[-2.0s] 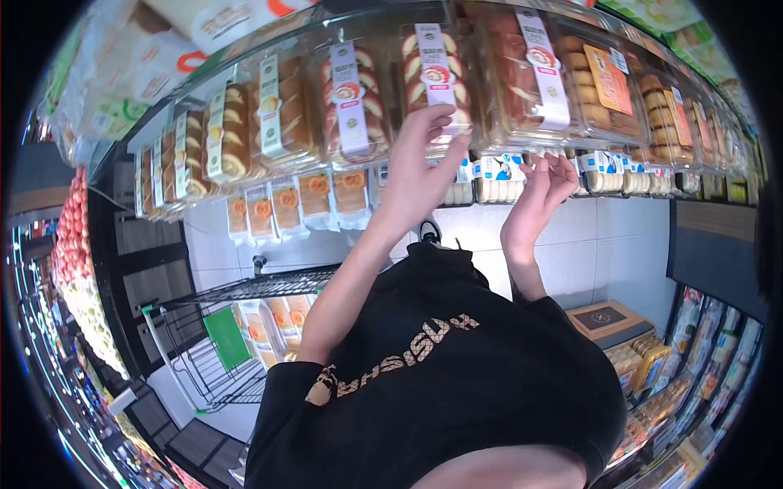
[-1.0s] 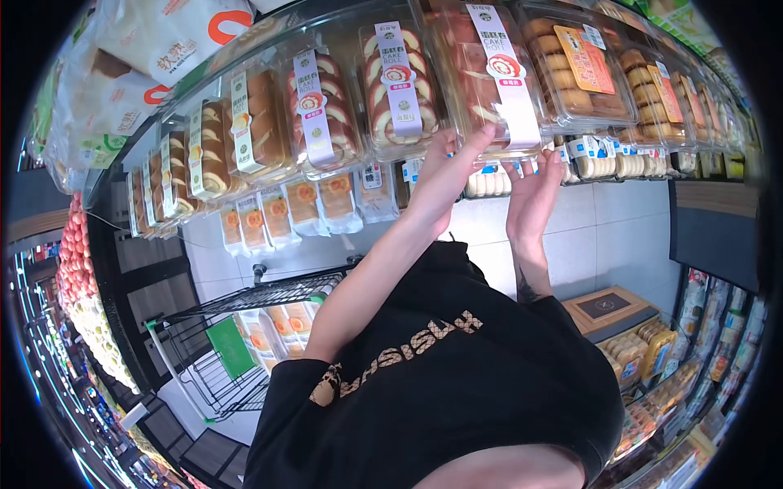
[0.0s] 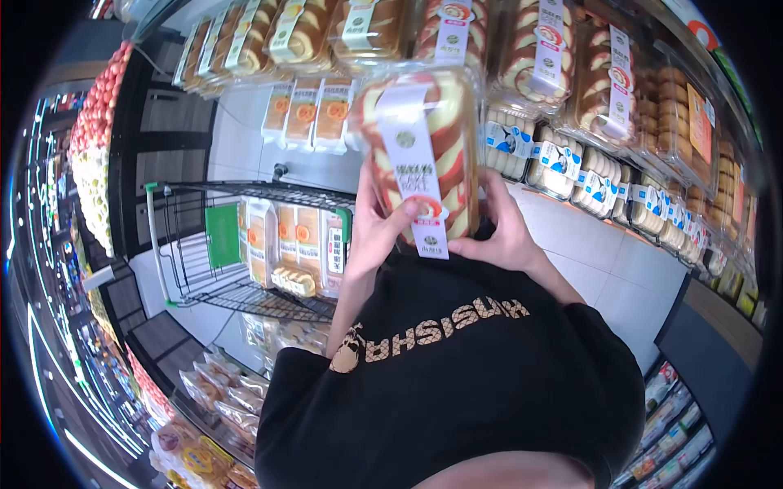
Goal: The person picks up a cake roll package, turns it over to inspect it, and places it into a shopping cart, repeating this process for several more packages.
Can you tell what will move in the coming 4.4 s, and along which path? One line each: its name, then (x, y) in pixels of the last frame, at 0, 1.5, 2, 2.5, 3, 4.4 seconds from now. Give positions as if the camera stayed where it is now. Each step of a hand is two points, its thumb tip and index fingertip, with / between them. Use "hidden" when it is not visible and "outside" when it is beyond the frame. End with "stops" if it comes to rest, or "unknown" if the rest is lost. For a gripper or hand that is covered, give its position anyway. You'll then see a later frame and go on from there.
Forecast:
red cake roll package: (420, 159) (344, 198) (361, 181) (347, 172) (357, 137) (317, 133)
left hand: (418, 202)/(381, 147) (296, 240)/(318, 177) (299, 229)/(314, 160) (298, 227)/(298, 172) (306, 190)/(315, 152) (227, 165)/(252, 115)
right hand: (448, 246)/(462, 171) (414, 248)/(424, 160) (473, 112)/(449, 97) (446, 178)/(434, 136) (448, 143)/(443, 110) (474, 123)/(452, 71)

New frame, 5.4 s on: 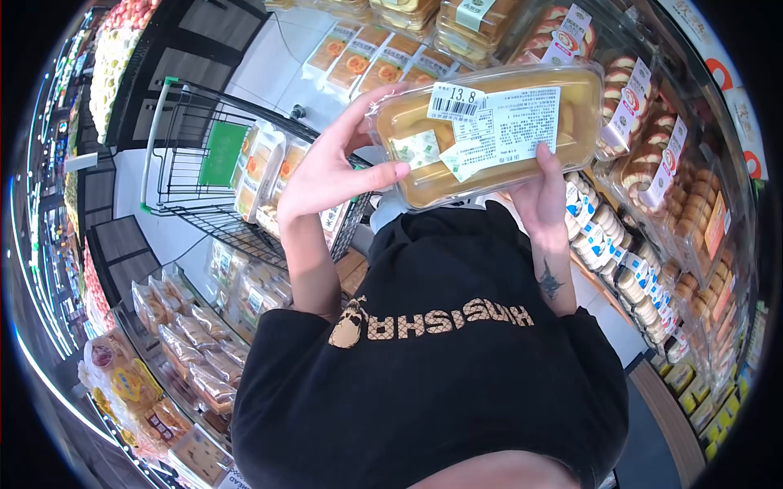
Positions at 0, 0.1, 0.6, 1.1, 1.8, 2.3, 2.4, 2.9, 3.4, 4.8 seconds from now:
red cake roll package: (487, 132) (487, 131) (438, 178) (392, 169) (289, 195) stops
left hand: (406, 172)/(398, 88) (406, 171)/(396, 87) (360, 159)/(414, 145) (359, 200)/(339, 160) (270, 209)/(275, 212) (284, 199)/(279, 206) (285, 203)/(279, 209) (318, 210)/(304, 206) (378, 157)/(371, 140) (644, 187)/(632, 189)
right hand: (543, 143)/(520, 119) (535, 158)/(515, 129) (455, 230)/(430, 235) (406, 222)/(419, 155) (287, 202)/(297, 178) (281, 201)/(291, 182) (284, 200)/(294, 183) (338, 207)/(339, 201) (388, 174)/(384, 156) (662, 225)/(645, 213)

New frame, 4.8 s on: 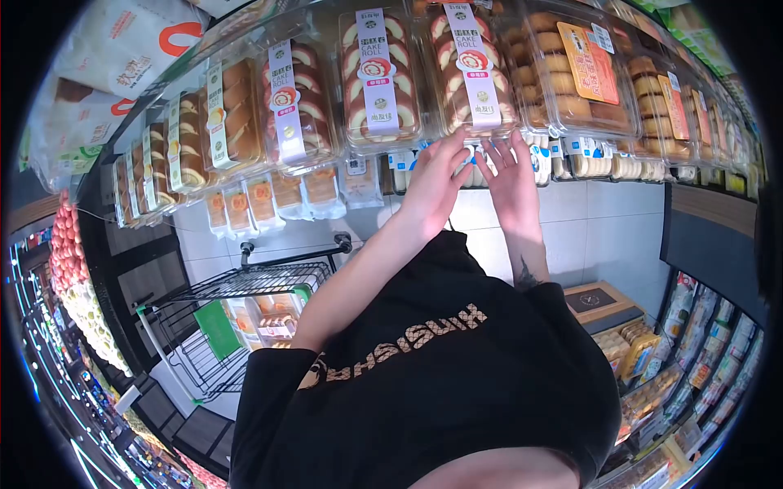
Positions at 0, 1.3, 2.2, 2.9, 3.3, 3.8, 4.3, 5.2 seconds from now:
red cake roll package: (471, 71) (360, 267) (353, 301) (385, 294) (381, 296) (341, 324) (310, 312) (257, 307)
left hand: (456, 132)/(459, 136) (316, 259)/(324, 207) (311, 292)/(274, 287) (374, 325)/(380, 353) (360, 334)/(352, 359) (275, 286)/(273, 260) (269, 319)/(265, 281) (254, 324)/(260, 317)
right hand: (519, 136)/(504, 132) (422, 257)/(427, 215) (356, 247)/(353, 231) (320, 264)/(299, 243) (318, 257)/(298, 235) (361, 279)/(350, 282) (345, 294)/(309, 274) (253, 326)/(249, 304)

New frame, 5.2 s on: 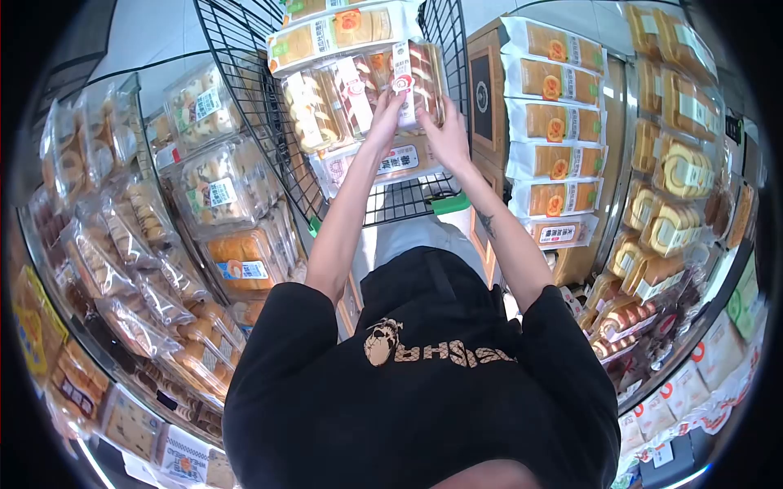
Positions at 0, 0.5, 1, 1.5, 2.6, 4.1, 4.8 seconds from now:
red cake roll package: (414, 83) (414, 91) (431, 102) stops
black and green shopping cart: (343, 86) (343, 86) (343, 86) (399, 110) (402, 143) (420, 119) (420, 119)
left hand: (403, 94)/(397, 88) (416, 117)/(398, 99) (447, 214)/(445, 196) (466, 229)/(464, 209) (370, 255)/(357, 240) (562, 330)/(568, 327) (591, 362)/(592, 343)
right hand: (418, 114)/(446, 98) (425, 114)/(438, 99) (444, 213)/(443, 201) (467, 233)/(465, 222) (502, 184)/(501, 179) (546, 345)/(550, 335) (577, 365)/(583, 361)

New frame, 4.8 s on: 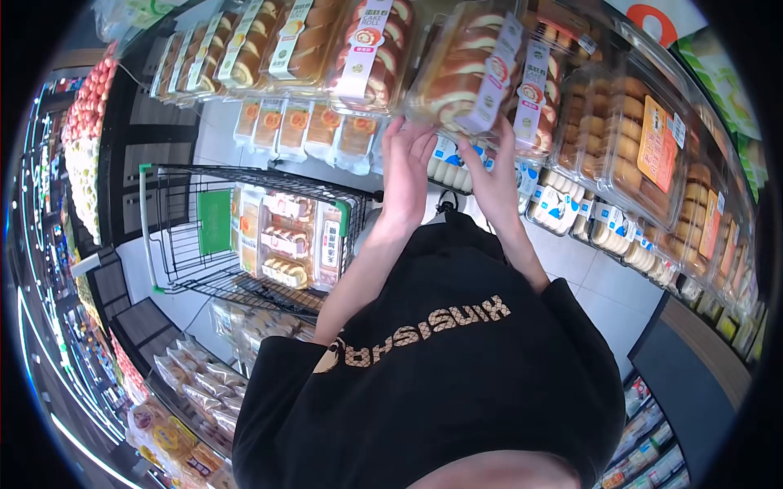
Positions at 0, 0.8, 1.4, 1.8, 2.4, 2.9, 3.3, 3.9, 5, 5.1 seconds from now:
red cake roll package: (471, 71) (460, 72) (403, 177) (371, 260) (353, 273) (331, 280) (353, 254) (278, 270) (320, 264) (320, 263)
left hand: (403, 128)/(407, 117) (441, 108)/(403, 109) (371, 260)/(328, 202) (343, 231)/(289, 211) (340, 194)/(319, 170) (288, 181)/(289, 151) (328, 267)/(293, 226) (275, 294)/(270, 277) (307, 269)/(311, 278) (307, 270)/(311, 279)
right hand: (461, 145)/(500, 118) (479, 151)/(510, 116) (447, 196)/(462, 116) (418, 278)/(410, 248) (384, 332)/(376, 347) (364, 338)/(357, 352) (392, 298)/(393, 212) (278, 245)/(280, 218) (315, 254)/(333, 234) (315, 253)/(331, 232)

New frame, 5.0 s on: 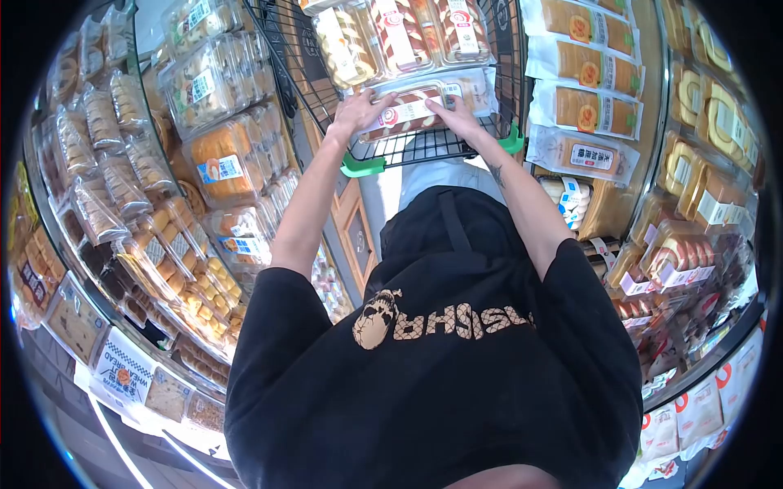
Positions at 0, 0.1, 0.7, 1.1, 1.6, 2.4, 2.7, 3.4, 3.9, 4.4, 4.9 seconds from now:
red cake roll package: (410, 110) (411, 109) (405, 112) (417, 106) (449, 162) stops
red cake roll package: (679, 260) (679, 260) (679, 260) (679, 260) (679, 260) (675, 273) (646, 294) (555, 337) (570, 367) (576, 360) (575, 372)
left hand: (395, 98)/(369, 93) (395, 99)/(368, 95) (390, 98)/(370, 94) (399, 110)/(381, 95) (575, 201)/(581, 188) (666, 282)/(663, 228) (603, 318)/(638, 268) (596, 290)/(616, 253) (582, 357)/(610, 370) (564, 372)/(574, 394) (566, 375)/(574, 397)
right hand: (426, 103)/(448, 101) (427, 102)/(450, 97) (428, 104)/(450, 95) (430, 120)/(435, 94) (596, 263)/(600, 255) (642, 313)/(644, 279) (613, 327)/(629, 289) (585, 345)/(614, 368) (598, 342)/(631, 366) (601, 322)/(630, 300) (595, 334)/(622, 322)

